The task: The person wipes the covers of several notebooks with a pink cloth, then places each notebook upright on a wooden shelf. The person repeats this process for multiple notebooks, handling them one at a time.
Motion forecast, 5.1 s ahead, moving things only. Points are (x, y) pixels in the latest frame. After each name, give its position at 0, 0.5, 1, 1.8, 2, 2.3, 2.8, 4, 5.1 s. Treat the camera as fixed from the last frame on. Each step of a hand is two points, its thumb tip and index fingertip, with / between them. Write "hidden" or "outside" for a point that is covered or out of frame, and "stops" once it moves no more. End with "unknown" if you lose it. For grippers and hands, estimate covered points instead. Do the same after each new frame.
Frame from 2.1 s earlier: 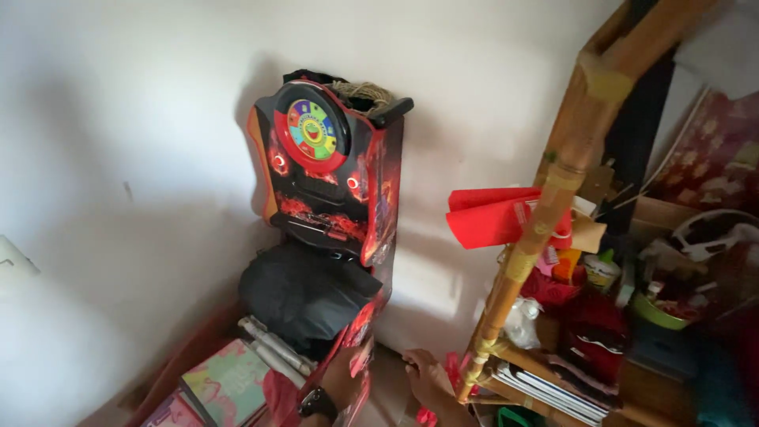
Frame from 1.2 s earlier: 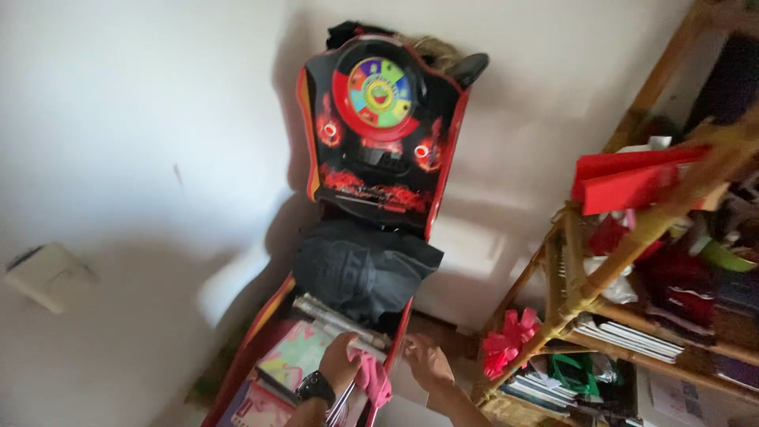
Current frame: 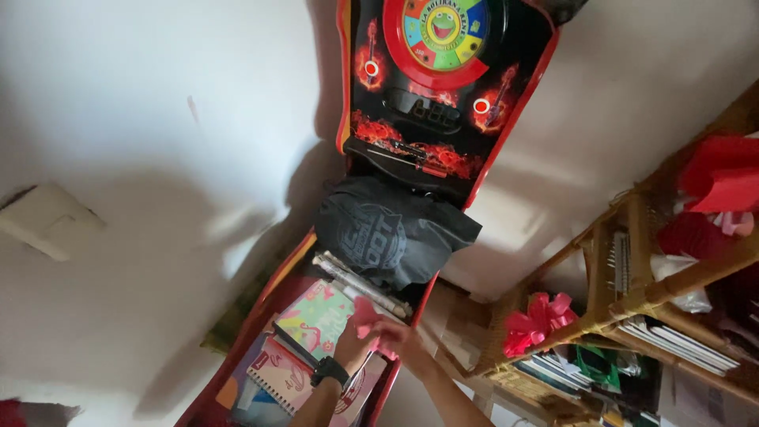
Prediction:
pink cloth: (369, 320) (354, 330) (348, 338) (354, 338) (355, 343) (362, 343) (391, 341) (452, 383) (436, 363)
mint green flamingo notebook: (320, 321) (320, 321) (350, 320) (363, 322) (366, 332) (377, 334) (422, 352) (439, 366) (449, 377)
left hand: (380, 328)/(364, 321) (356, 322)/(345, 329) (346, 326)/(329, 326) (360, 338)/(351, 331) (352, 330)/(340, 326) (358, 332)/(352, 325) (385, 315)/(375, 287) (432, 347)/(445, 311) (410, 313)/(426, 286)
right hand: (380, 344)/(371, 330) (383, 331)/(373, 318) (392, 329)/(392, 303) (401, 347)/(396, 329) (395, 345)/(395, 328) (399, 328)/(393, 325) (433, 322)/(427, 300) (453, 330)/(450, 300) (459, 328)/(452, 300)

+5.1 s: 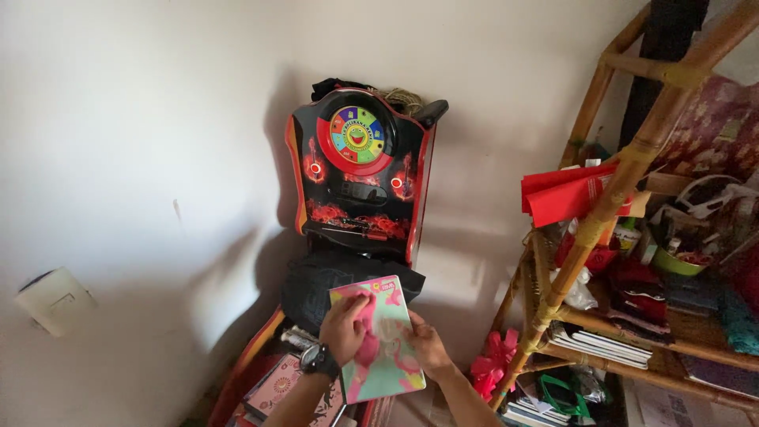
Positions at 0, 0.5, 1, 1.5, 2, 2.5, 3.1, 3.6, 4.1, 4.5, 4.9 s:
pink cloth: (366, 329) (390, 323) (377, 313) (368, 316) (364, 322) (391, 314) (373, 322) (384, 325) (382, 318) (378, 282) (417, 308)
mint green flamingo notebook: (377, 338) (378, 331) (371, 348) (377, 343) (378, 340) (373, 335) (391, 326) (399, 317) (400, 315) (390, 329) (391, 303)
left hand: (359, 321)/(366, 295) (383, 328)/(394, 306) (369, 310)/(377, 286) (365, 315)/(374, 293) (359, 316)/(371, 294) (387, 314)/(392, 290) (365, 317)/(375, 293) (378, 329)/(387, 307) (379, 332)/(386, 299) (374, 298)/(379, 268) (411, 332)/(418, 299)
right hand: (400, 329)/(394, 311) (402, 329)/(397, 302) (393, 334)/(387, 317) (395, 330)/(387, 311) (400, 327)/(393, 309) (385, 348)/(383, 311) (418, 322)/(411, 300) (429, 317)/(425, 295) (428, 317)/(425, 294) (419, 319)/(407, 298) (427, 310)/(421, 287)

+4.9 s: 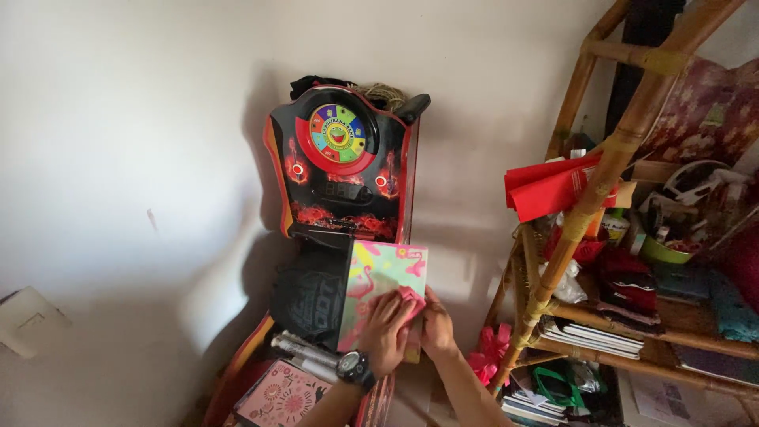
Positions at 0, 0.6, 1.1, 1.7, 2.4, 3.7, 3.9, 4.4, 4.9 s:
pink cloth: (408, 304) (370, 306) (367, 281) (400, 311) (404, 309) (349, 305) (341, 298) (342, 289) (405, 293)
mint green flamingo notebook: (383, 299) (396, 296) (401, 287) (412, 272) (415, 277) (391, 317) (388, 319) (394, 318) (379, 319)
left hand: (403, 328)/(409, 295) (371, 319)/(359, 290) (361, 300)/(355, 273) (387, 327)/(403, 310) (389, 318)/(405, 306) (368, 309)/(363, 285) (362, 310)/(357, 286) (347, 293)/(339, 281) (394, 311)/(401, 280)
right hand: (419, 304)/(413, 281) (424, 305)/(418, 282) (415, 309)/(406, 294) (426, 301)/(423, 283) (429, 306)/(425, 290) (417, 316)/(423, 297) (415, 323)/(418, 295) (417, 323)/(419, 300) (402, 327)/(405, 290)

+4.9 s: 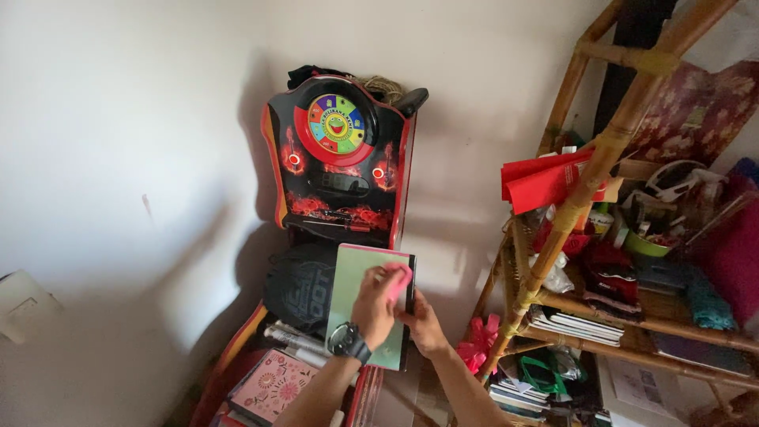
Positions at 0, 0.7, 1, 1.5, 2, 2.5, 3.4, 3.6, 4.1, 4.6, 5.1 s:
pink cloth: (397, 281) (383, 269) (391, 300) (378, 279) (366, 318) (364, 323) (370, 292) (399, 307) (400, 309) (394, 302) (399, 302)
mint green flamingo notebook: (371, 306) (368, 313) (384, 305) (374, 312) (394, 303) (397, 307) (388, 313) stops
left hand: (386, 298)/(394, 268) (373, 285)/(382, 259) (378, 313)/(397, 295) (368, 293)/(378, 268) (368, 305)/(346, 285) (372, 307)/(360, 294) (367, 289)/(351, 265) (390, 319)/(401, 301) (388, 322)/(403, 308) (382, 320)/(396, 302) (384, 317)/(400, 301)
right hand: (394, 314)/(397, 279) (391, 317)/(389, 290) (407, 312)/(407, 280) (394, 317)/(392, 288) (416, 310)/(420, 279) (417, 308)/(419, 288) (408, 324)/(403, 301) (410, 318)/(410, 295) (413, 319)/(409, 297) (424, 314)/(409, 292) (409, 318)/(406, 296)

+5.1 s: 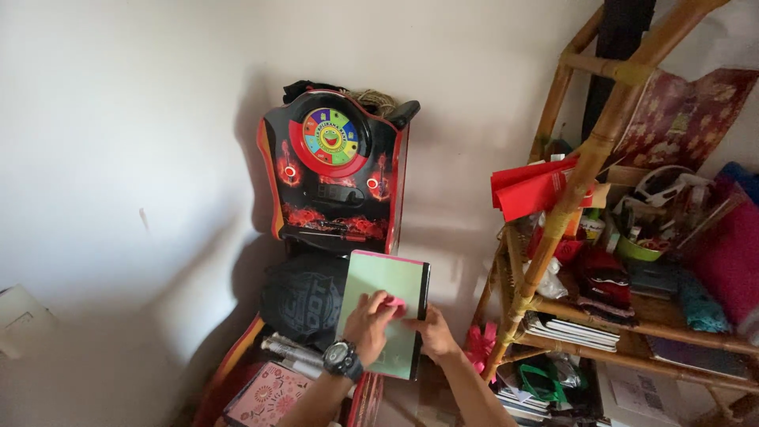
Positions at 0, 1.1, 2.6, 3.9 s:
pink cloth: (394, 307) (393, 317) (397, 292) (401, 321)
mint green flamingo notebook: (382, 314) (390, 307) (373, 321) (402, 281)
left hand: (379, 322)/(394, 306) (383, 328)/(399, 312) (384, 309)/(398, 286) (395, 335)/(407, 321)
right hand: (404, 323)/(401, 301) (410, 318)/(406, 301) (397, 329)/(390, 312) (421, 295)/(426, 278)

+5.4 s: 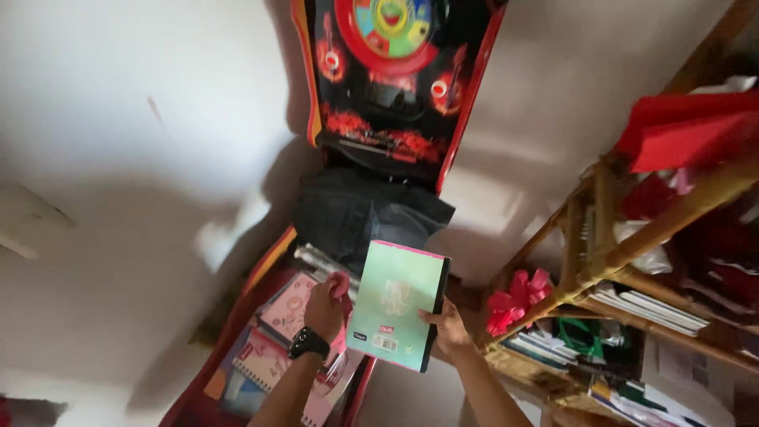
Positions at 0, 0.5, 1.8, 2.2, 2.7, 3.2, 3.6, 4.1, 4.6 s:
pink cloth: (340, 297) (330, 325) (337, 345) (337, 345) hidden hidden hidden hidden hidden
mint green flamingo notebook: (398, 304) (393, 332) (468, 302) (509, 340) (597, 405) outside outside outside outside
left hand: (336, 296)/(336, 281) (337, 328)/(328, 315) (450, 296)/(450, 290) (486, 327)/(485, 312) (572, 379)/(562, 361) outside/(650, 388) outside/(735, 409) outside (726, 399)/(710, 384)
right hand: (416, 314)/(419, 288) (410, 337)/(414, 314) (500, 318)/(510, 291) (546, 352)/(545, 336) (632, 417)/(625, 405) outside outside outside outside

